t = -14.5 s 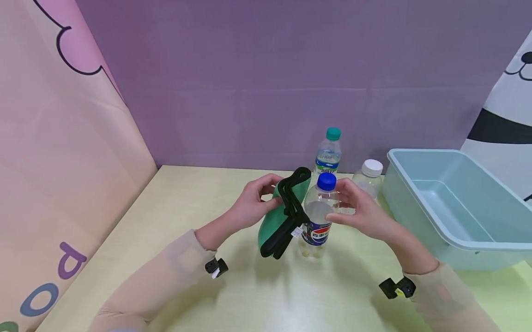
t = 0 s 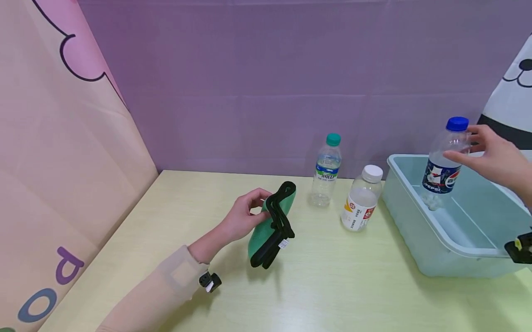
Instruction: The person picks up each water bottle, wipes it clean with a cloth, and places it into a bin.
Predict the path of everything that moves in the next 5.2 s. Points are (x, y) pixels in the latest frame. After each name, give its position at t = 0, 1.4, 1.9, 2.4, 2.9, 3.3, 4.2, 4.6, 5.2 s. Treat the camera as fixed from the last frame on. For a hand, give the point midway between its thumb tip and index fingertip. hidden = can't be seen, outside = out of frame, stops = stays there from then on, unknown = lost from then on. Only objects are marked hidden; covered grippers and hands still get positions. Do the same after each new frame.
green cloth with black trim: (271, 226) (270, 228) (268, 226) (259, 228) (256, 229) (251, 228) (248, 230) (247, 230) (254, 227)
blue-capped Pepsi bottle: (444, 165) hidden (439, 178) stops
left hand: (266, 206) (265, 208) (263, 207) (254, 207) (252, 209) (247, 208) (242, 208) (241, 210) (248, 206)

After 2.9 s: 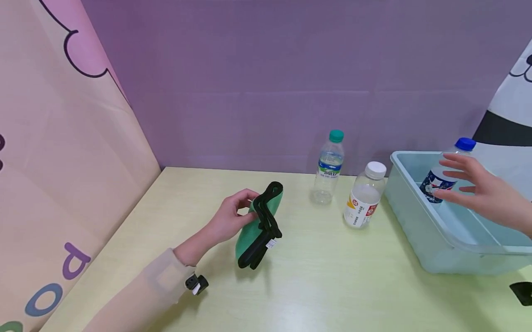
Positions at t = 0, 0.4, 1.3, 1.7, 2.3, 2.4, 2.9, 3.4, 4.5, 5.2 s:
green cloth with black trim: (258, 226) (254, 225) (250, 226) (249, 226) (256, 223) (260, 224) (270, 221) (283, 221) (300, 229) (299, 231)
white-capped clear bottle: (364, 196) (364, 196) (364, 196) (364, 196) (357, 200) (352, 202) (328, 219) (324, 224) stops
left hand: (254, 206) (249, 205) (244, 205) (244, 206) (250, 203) (253, 203) (263, 203) (278, 202) (294, 213) (295, 211)
right hand: (425, 172) (406, 178) (368, 181) (362, 183) (352, 187) (347, 190) (321, 207) (318, 213) stops

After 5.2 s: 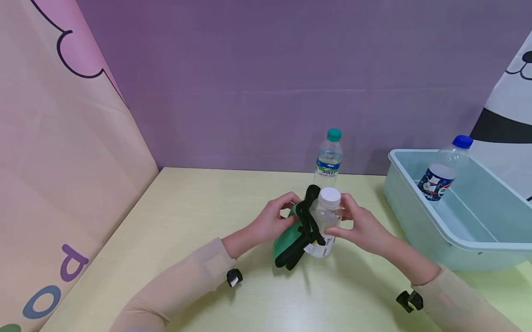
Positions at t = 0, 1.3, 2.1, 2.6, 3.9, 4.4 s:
green cloth with black trim: (298, 231) (290, 243) (306, 213) (299, 231) (306, 217) (299, 235)
left hand: (294, 210) (292, 219) (304, 191) (295, 210) (303, 195) (293, 213)

